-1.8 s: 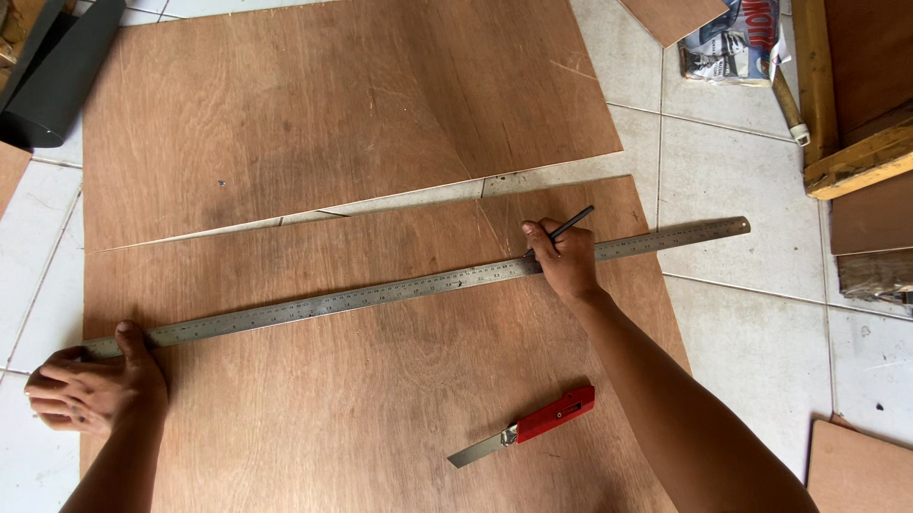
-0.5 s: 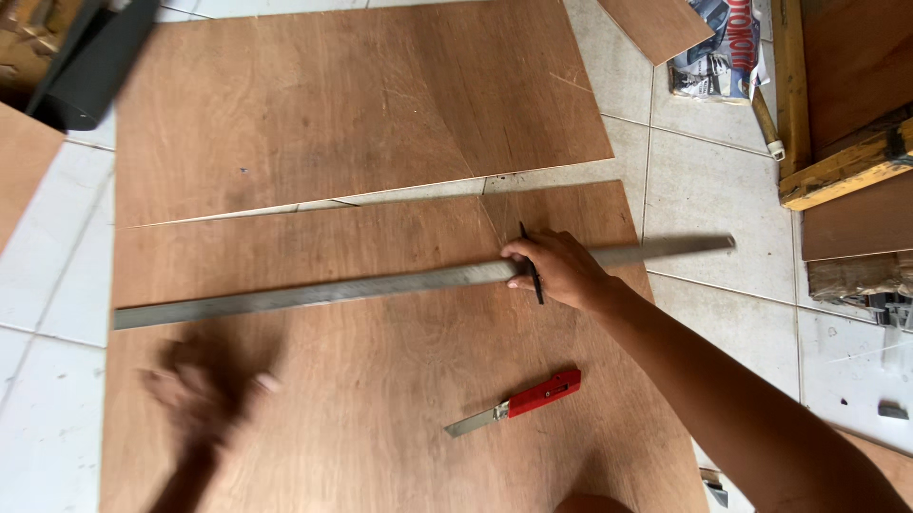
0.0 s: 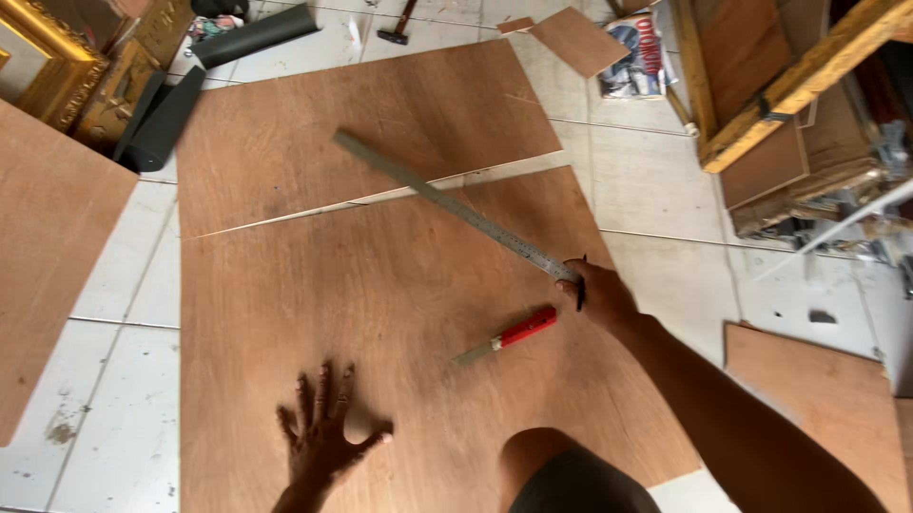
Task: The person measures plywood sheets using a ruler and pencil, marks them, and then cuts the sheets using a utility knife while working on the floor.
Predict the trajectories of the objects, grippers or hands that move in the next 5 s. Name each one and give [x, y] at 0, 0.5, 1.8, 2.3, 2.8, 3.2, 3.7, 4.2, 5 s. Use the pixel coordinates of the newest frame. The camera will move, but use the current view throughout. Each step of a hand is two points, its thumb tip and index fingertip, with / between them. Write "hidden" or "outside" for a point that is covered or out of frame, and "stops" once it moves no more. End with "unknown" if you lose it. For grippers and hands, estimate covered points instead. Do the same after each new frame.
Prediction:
long steel ruler: [535, 256] [575, 278] [546, 260] [546, 260] [546, 260] [561, 299] [578, 352] [574, 328] [574, 347]
black pencil: [581, 282] [574, 350] [543, 314] [347, 253] [338, 249] [595, 310] [653, 412] [707, 460] outside
red utility knife: [509, 335] [509, 335] [546, 312] [327, 258] [320, 250] [580, 297] [642, 391] [710, 439] [682, 414]
wide rectangular plywood sheet: [364, 131] [364, 131] [364, 131] [375, 151] stops
left hand: [393, 436]/[345, 366] [431, 464]/[390, 394] [402, 322]/[388, 287] [395, 327]/[369, 281] [391, 322]/[366, 283] [391, 324]/[366, 294] [466, 280]/[465, 247] [522, 282]/[519, 248] [519, 292]/[524, 253]
right hand: [559, 282]/[560, 279] [575, 349]/[554, 317] [531, 318]/[539, 310] [330, 272]/[338, 257] [324, 255]/[335, 251] [557, 301]/[582, 283] [636, 400]/[645, 392] [681, 435]/[682, 429] outside

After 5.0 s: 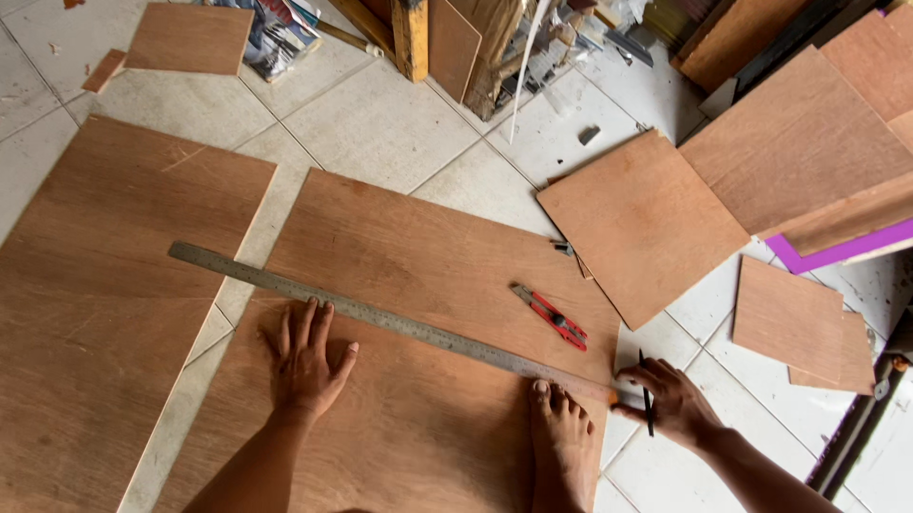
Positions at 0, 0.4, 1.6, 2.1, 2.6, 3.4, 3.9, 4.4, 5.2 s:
long steel ruler: [439, 338] [447, 334] [463, 335] [470, 339] stops
right hand: [609, 407]/[616, 375] [625, 400]/[631, 384] [631, 401]/[631, 381] stops

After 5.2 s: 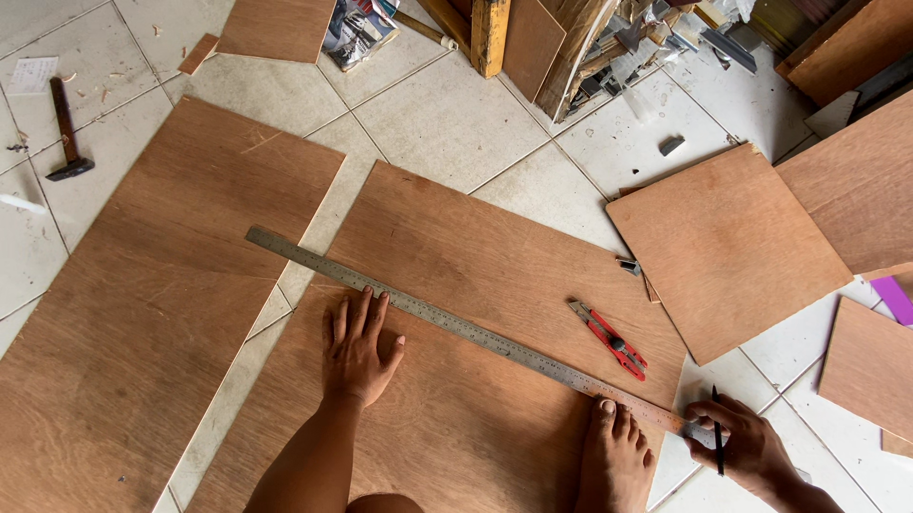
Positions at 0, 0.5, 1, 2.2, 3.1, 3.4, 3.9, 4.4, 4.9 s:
long steel ruler: [514, 351] [512, 352] [500, 346] [493, 344] stops
black pencil: [718, 430] [718, 432] [719, 431] [728, 419] [580, 224] stops
red utility knife: [609, 338] [609, 338] [609, 338] [609, 338] [606, 336] [611, 297] [397, 258] [350, 271] [381, 291]
left hand: [400, 339]/[384, 294] [401, 338]/[385, 294] [398, 338]/[384, 296] [398, 339]/[383, 296] [397, 344]/[384, 298] [400, 346]/[386, 299] [397, 348]/[380, 304] [396, 349]/[382, 314] [387, 346]/[382, 306]
right hand: [689, 444]/[687, 420] [690, 443]/[687, 420] [689, 446]/[689, 422] [703, 424]/[697, 408] [598, 358]/[616, 332] [595, 299]/[595, 298] [386, 264]/[391, 262] [343, 279]/[360, 276] [375, 294]/[389, 297]

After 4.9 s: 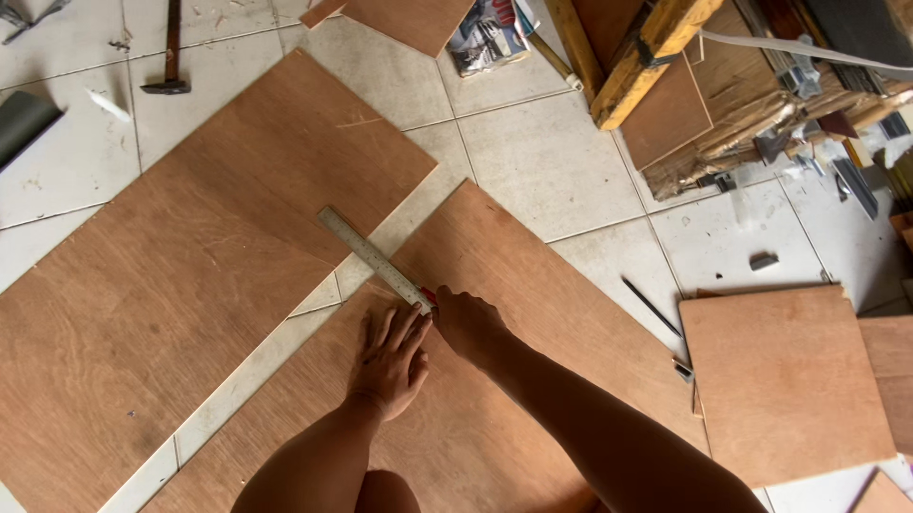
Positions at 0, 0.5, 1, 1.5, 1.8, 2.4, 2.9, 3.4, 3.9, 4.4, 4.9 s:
red utility knife: [435, 301] [514, 363] [618, 460] outside outside [455, 276] [420, 272] [546, 393] outside outside [742, 384]
square plywood panel: [785, 385] [785, 385] [785, 385] [785, 385] [785, 385] [785, 385] [785, 385] [785, 385] [785, 385] [785, 385] [776, 297]
right hand: [433, 305]/[443, 311] [516, 380]/[526, 379] [624, 483]/[636, 477] outside outside [454, 288]/[459, 290] [411, 285]/[424, 285] [546, 407]/[557, 407] outside outside [746, 368]/[730, 372]

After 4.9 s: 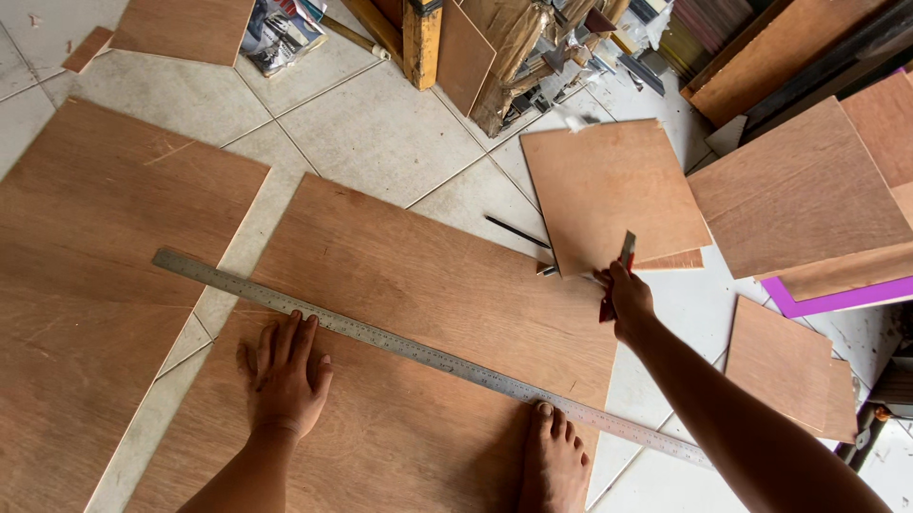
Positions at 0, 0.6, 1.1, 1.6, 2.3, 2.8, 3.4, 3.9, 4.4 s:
long steel ruler: [432, 358] [432, 358] [432, 358] [432, 358] [432, 358] [395, 371] [366, 362] [361, 367] [404, 384]
red utility knife: [618, 278] [571, 259] [600, 276] [615, 265] [509, 299] [454, 387] [290, 285] [306, 299] [486, 364]
square plywood panel: [613, 194] [608, 175] stops
reddish plywood offcut panel: [668, 259] [654, 243] stops
right hand: [610, 261]/[601, 270] [571, 264]/[581, 268] [600, 290]/[608, 293] [606, 280]/[611, 281] [490, 333]/[505, 309] [445, 388]/[447, 378] [288, 296]/[303, 292] [309, 309]/[317, 298] [493, 378]/[496, 370]

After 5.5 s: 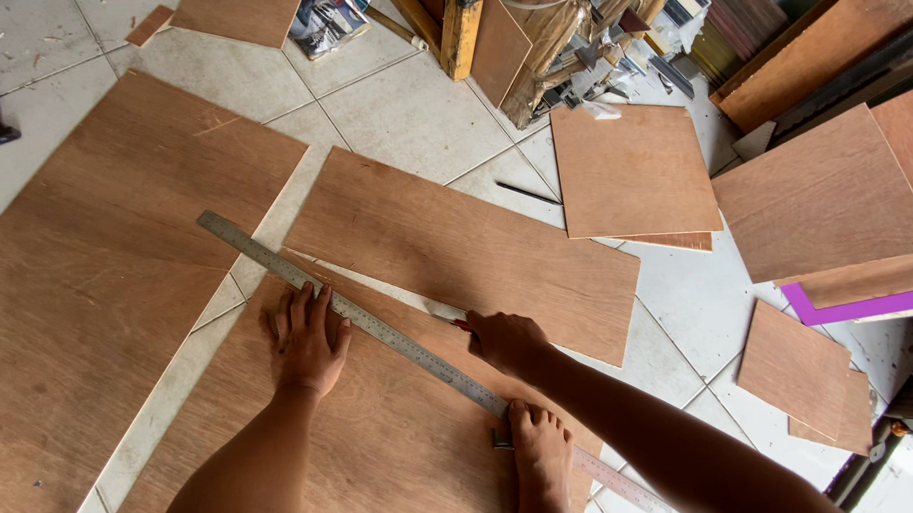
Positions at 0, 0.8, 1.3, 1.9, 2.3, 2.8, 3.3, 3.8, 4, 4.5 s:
long steel ruler: [435, 366] [435, 366] [435, 366] [435, 366] [435, 366] [435, 366] [435, 366] [435, 366] [435, 366] [412, 369]
red utility knife: [468, 326] [545, 363] [520, 349] [591, 385] [603, 377] [653, 410] [643, 410] [641, 403] [689, 399] [397, 368]
right hand: [475, 338]/[480, 334] [553, 372]/[554, 367] [531, 362]/[532, 355] [604, 394]/[597, 389] [609, 387]/[609, 383] [666, 424]/[661, 418] [655, 422]/[650, 417] [650, 418]/[651, 411] [696, 408]/[692, 397] [421, 388]/[405, 340]

